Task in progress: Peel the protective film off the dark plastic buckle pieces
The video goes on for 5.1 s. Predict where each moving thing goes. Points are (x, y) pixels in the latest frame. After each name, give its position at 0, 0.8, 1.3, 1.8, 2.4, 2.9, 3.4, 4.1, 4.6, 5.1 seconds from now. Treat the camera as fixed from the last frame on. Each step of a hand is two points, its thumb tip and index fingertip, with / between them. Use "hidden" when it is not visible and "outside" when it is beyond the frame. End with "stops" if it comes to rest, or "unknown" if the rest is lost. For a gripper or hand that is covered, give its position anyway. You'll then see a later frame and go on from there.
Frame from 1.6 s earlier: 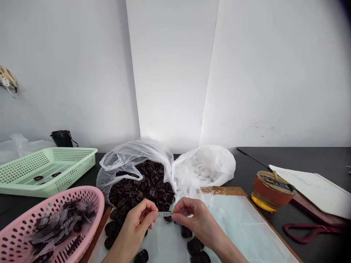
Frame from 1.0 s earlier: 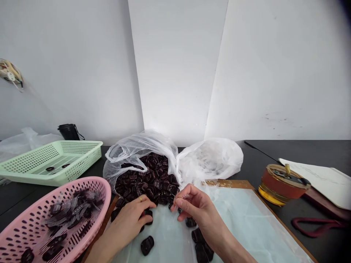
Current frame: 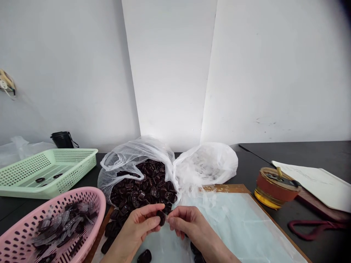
dark plastic buckle: (161, 218) (164, 220) (164, 222) (164, 222) (165, 217) (167, 219) (167, 216) (171, 224) stops
left hand: (162, 217)/(163, 206) (164, 220)/(167, 208) (163, 220)/(166, 211) (164, 222)/(167, 211) (165, 218)/(167, 205) (166, 219)/(170, 205) (165, 218)/(167, 202) (170, 228)/(174, 217) (170, 227)/(173, 216) (171, 227)/(175, 214)
right hand: (169, 219)/(167, 226) (170, 223)/(168, 229) (167, 225)/(168, 217) (164, 224)/(163, 221) (166, 218)/(168, 219) (171, 208)/(172, 213) (169, 216)/(172, 210) (176, 226)/(174, 210) (174, 223)/(175, 205) (175, 223)/(174, 206)

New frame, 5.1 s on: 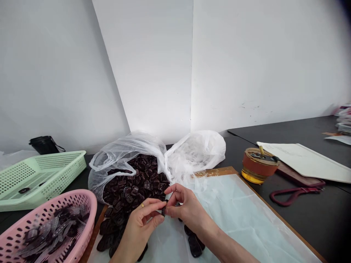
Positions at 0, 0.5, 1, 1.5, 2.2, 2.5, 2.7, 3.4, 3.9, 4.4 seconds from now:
clear plastic strip: (165, 207) (159, 204) (157, 204) (160, 206) (160, 207) (161, 208) hidden hidden hidden hidden
dark plastic buckle: (164, 210) (158, 205) (156, 204) (156, 205) (161, 208) (163, 209) (162, 214) hidden hidden hidden
clear plastic strip: hidden hidden hidden hidden hidden hidden hidden hidden (169, 198) (160, 200)
left hand: (164, 215)/(167, 202) (158, 207)/(161, 197) (156, 205)/(158, 195) (155, 203)/(159, 196) (149, 199)/(145, 199) (149, 198)/(149, 200) (157, 206)/(157, 212) (149, 199)/(149, 198) (152, 212)/(151, 214) (153, 211)/(152, 213)
right hand: (167, 211)/(166, 195) (161, 203)/(160, 206) (161, 205)/(153, 207) (161, 206)/(154, 209) (160, 214)/(157, 202) (161, 214)/(156, 203) (157, 219)/(155, 204) (181, 201)/(173, 200) (165, 202)/(162, 197) (166, 195)/(164, 200)

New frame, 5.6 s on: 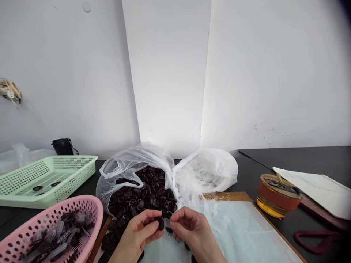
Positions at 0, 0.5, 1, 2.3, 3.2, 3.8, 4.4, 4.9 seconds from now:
clear plastic strip: (168, 221) (167, 223) (170, 223) (165, 233) (164, 225) (167, 225) (170, 226) (170, 225)
dark plastic buckle: (160, 224) (161, 224) (165, 227) (162, 231) (163, 226) (165, 229) (167, 231) (169, 234)
left hand: (162, 221)/(161, 214) (161, 221)/(162, 215) (164, 223)/(165, 218) (164, 230)/(168, 220) (165, 229)/(166, 215) (165, 226)/(167, 213) (168, 235)/(172, 220) (169, 231)/(174, 220)
right hand: (168, 221)/(172, 223) (167, 222)/(171, 224) (167, 227)/(172, 227) (165, 232)/(164, 227) (167, 229)/(167, 230) (170, 219)/(172, 223) (169, 230)/(173, 220) (170, 228)/(172, 222)

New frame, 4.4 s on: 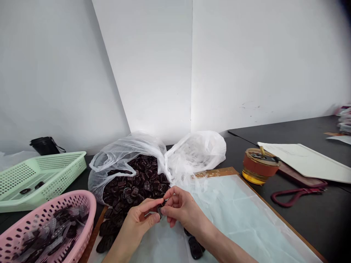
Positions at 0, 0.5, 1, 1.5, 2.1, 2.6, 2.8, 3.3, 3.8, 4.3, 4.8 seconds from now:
clear plastic strip: (162, 206) (163, 205) (163, 208) (159, 208) (152, 199) hidden hidden hidden hidden hidden hidden
dark plastic buckle: (160, 210) (162, 212) (163, 210) (163, 209) (146, 199) hidden hidden hidden hidden hidden hidden
clear plastic strip: hidden hidden hidden hidden hidden hidden (168, 200) (165, 207) (162, 197) (157, 205) (158, 205)
left hand: (161, 213)/(164, 200) (161, 210)/(166, 200) (159, 207)/(160, 200) (148, 199)/(149, 201) (141, 196)/(142, 200) (124, 189)/(128, 188) (154, 199)/(156, 198) (160, 204)/(162, 199) (155, 201)/(154, 203) (157, 211)/(159, 215) (134, 231)/(141, 220)
right hand: (161, 209)/(166, 200) (163, 208)/(164, 202) (158, 216)/(158, 206) (162, 213)/(160, 208) (179, 202)/(172, 194) (190, 190)/(183, 192) (173, 197)/(169, 200) (163, 208)/(163, 209) (167, 198)/(165, 198) (159, 214)/(164, 211) (162, 209)/(165, 210)

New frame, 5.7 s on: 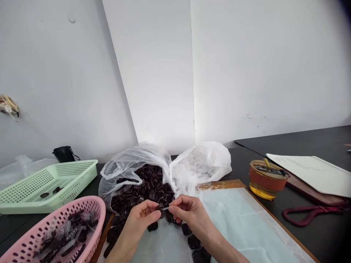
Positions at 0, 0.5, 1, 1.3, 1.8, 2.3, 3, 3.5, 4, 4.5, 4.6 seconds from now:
left hand: (162, 210)/(160, 210) (163, 216)/(157, 218) (163, 216)/(162, 207) (161, 215)/(162, 208) (163, 218)/(162, 208) stops
right hand: (168, 206)/(171, 210) (166, 207)/(170, 211) (167, 210)/(169, 215) (170, 212)/(170, 220) (169, 214)/(169, 218) (168, 212)/(169, 216) (168, 212)/(169, 216) (167, 214)/(169, 217) (164, 214)/(169, 215) stops

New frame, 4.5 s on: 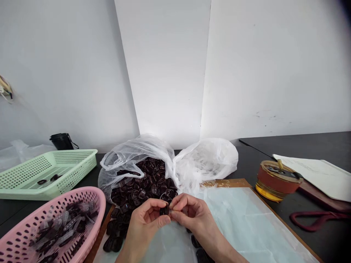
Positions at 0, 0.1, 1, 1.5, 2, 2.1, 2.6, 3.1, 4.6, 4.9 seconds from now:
dark plastic buckle: (165, 211) (165, 211) (166, 212) (164, 211) (165, 214) (167, 215) (165, 218) (165, 221) (167, 219) (169, 216)
left hand: (170, 217)/(165, 207) (170, 217)/(165, 207) (169, 218)/(167, 214) (168, 217)/(167, 206) (169, 219)/(170, 209) (166, 214)/(171, 208) (163, 216)/(167, 216) (163, 219)/(169, 219) (164, 213)/(167, 212) (168, 223)/(172, 211)
right hand: (171, 214)/(177, 214) (170, 214)/(176, 214) (170, 212)/(170, 215) (168, 210)/(170, 215) (171, 214)/(165, 213) (171, 214)/(165, 213) (172, 215)/(164, 216) (172, 218)/(163, 219) (173, 222)/(170, 221) (173, 219)/(172, 218)

